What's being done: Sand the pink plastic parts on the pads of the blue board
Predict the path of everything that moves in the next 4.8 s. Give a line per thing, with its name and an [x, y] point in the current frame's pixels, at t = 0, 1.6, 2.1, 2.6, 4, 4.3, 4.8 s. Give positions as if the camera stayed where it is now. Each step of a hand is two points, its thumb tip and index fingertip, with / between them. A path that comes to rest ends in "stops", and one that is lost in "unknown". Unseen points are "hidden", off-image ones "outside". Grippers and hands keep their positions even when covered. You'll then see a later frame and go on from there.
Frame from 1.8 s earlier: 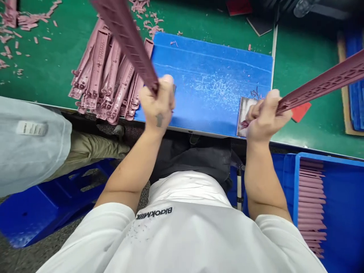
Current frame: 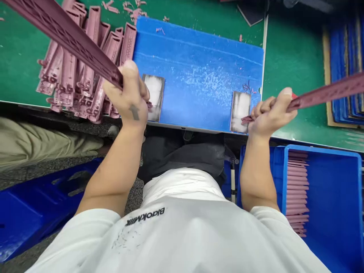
long pink plastic part: [74, 39] outside outside outside outside [140, 4] [189, 88]
long pink plastic part: [321, 95] [336, 61] [326, 32] [320, 14] [288, 64] [272, 77] [268, 92]
left hand: [139, 68]/[130, 101] [139, 31]/[134, 73] [153, 41]/[144, 60] [152, 17]/[147, 35] [144, 15]/[149, 63] [158, 42]/[149, 75] [192, 69]/[192, 58]
right hand: [293, 93]/[275, 118] [295, 69]/[278, 99] [274, 61]/[268, 88] [271, 41]/[264, 71] [275, 64]/[268, 86] [256, 82]/[260, 100] [252, 77]/[244, 80]

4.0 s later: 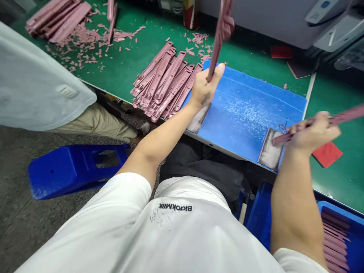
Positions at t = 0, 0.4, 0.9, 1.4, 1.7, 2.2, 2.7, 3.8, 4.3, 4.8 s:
long pink plastic part: [218, 42] [220, 56] [229, 112] [242, 87] stops
long pink plastic part: [336, 120] [316, 127] [309, 138] [266, 95] stops
long pink plastic part: hidden hidden hidden hidden [154, 68] [187, 53] [197, 44] [196, 51] [196, 69] [197, 88]
long pink plastic part: hidden hidden hidden hidden [191, 80] outside outside outside outside [310, 134]
left hand: [223, 65]/[209, 91] [222, 79]/[205, 98] [239, 101]/[241, 93] [195, 65]/[204, 67] [170, 77]/[167, 76] [219, 74]/[198, 95] [217, 61]/[198, 90] [222, 66]/[203, 91] unknown
right hand: [320, 115]/[309, 132] [298, 127]/[297, 143] [294, 121]/[283, 120] [228, 81]/[230, 86] [186, 82]/[188, 82] [339, 132]/[326, 152] [344, 121]/[321, 142] [342, 118]/[314, 138] [312, 139]/[299, 158] [287, 145]/[284, 153]

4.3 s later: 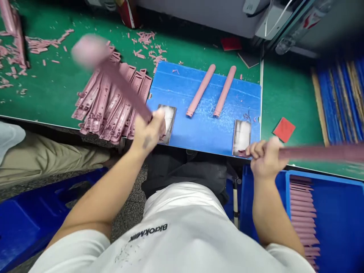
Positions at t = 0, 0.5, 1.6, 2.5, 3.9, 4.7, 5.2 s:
long pink plastic part: [137, 76] [145, 97] [134, 95] [112, 54] [154, 37] [117, 123] [111, 192]
long pink plastic part: [316, 153] [267, 116] [276, 148] [312, 116] [310, 75] [293, 147] [278, 199]
right hand: [267, 122]/[263, 140] [251, 131]/[252, 138] [264, 138]/[252, 130] [292, 103]/[283, 123] [290, 84]/[272, 105] [282, 122]/[266, 135] [261, 149]/[253, 156]

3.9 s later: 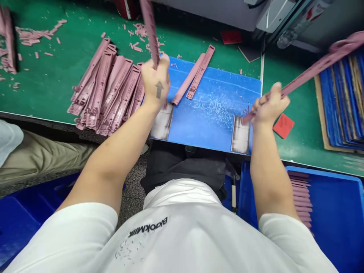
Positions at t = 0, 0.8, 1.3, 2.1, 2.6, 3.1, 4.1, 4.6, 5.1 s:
long pink plastic part: [151, 36] [114, 123] [107, 192] [209, 81] stops
long pink plastic part: [307, 76] [290, 147] [275, 199] [220, 76] [215, 83] stops
long pink plastic part: hidden hidden hidden hidden hidden [91, 93] [124, 35] [109, 49] [163, 57]
long pink plastic part: hidden hidden hidden hidden hidden [139, 103] [314, 103] [322, 110] [284, 82]
left hand: [165, 52]/[157, 80] [149, 97]/[149, 118] [145, 142]/[150, 155] [198, 92]/[200, 87] [110, 62]/[111, 71] [108, 97]/[110, 90] [145, 66]/[143, 94] [153, 68]/[144, 93] [171, 60]/[161, 79]
right hand: [287, 84]/[270, 105] [279, 123]/[263, 136] [259, 149]/[251, 156] [207, 98]/[211, 83] [154, 94]/[162, 100] [132, 95]/[144, 104] [295, 105]/[280, 125] [282, 100]/[277, 121] [268, 79]/[268, 100]

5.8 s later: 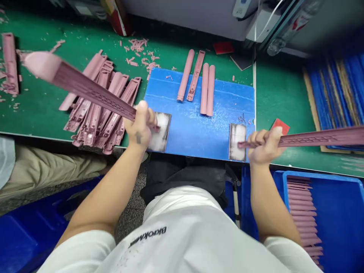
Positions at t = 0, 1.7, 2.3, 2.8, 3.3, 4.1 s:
long pink plastic part: [91, 91] [79, 191] [125, 118] [123, 75] [101, 68] [139, 60]
long pink plastic part: [310, 139] [297, 206] [265, 161] [299, 114] [301, 120] [295, 93]
left hand: [151, 83]/[145, 108] [156, 153]/[148, 160] [145, 127]/[149, 123] [149, 90]/[143, 108] [134, 74]/[134, 99] [156, 76]/[148, 95]
right hand: [281, 109]/[269, 130] [262, 151]/[252, 157] [269, 155]/[263, 142] [284, 110]/[271, 124] [283, 106]/[273, 127] [273, 93]/[268, 115]

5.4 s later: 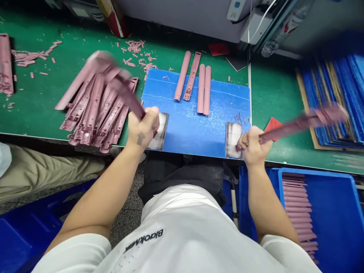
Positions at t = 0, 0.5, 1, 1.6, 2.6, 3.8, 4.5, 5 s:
long pink plastic part: [125, 93] [135, 71] [133, 68] [183, 108] [213, 82] stops
long pink plastic part: [296, 125] [288, 100] [276, 93] [252, 112] [218, 73] stops
long pink plastic part: hidden hidden hidden hidden hidden [33, 42] [118, 85] [181, 90]
long pink plastic part: hidden hidden hidden hidden hidden [155, 98] [212, 104] [274, 110]
left hand: [162, 90]/[148, 108] [154, 90]/[143, 114] [152, 84]/[146, 109] [196, 89]/[196, 83] [173, 103]/[174, 91] [87, 105]/[89, 106] [147, 116]/[142, 133] [181, 120]/[166, 135]
right hand: [253, 110]/[250, 128] [261, 111]/[254, 129] [266, 101]/[254, 119] [239, 95]/[237, 92] [192, 104]/[197, 89] [144, 100]/[153, 96] unknown

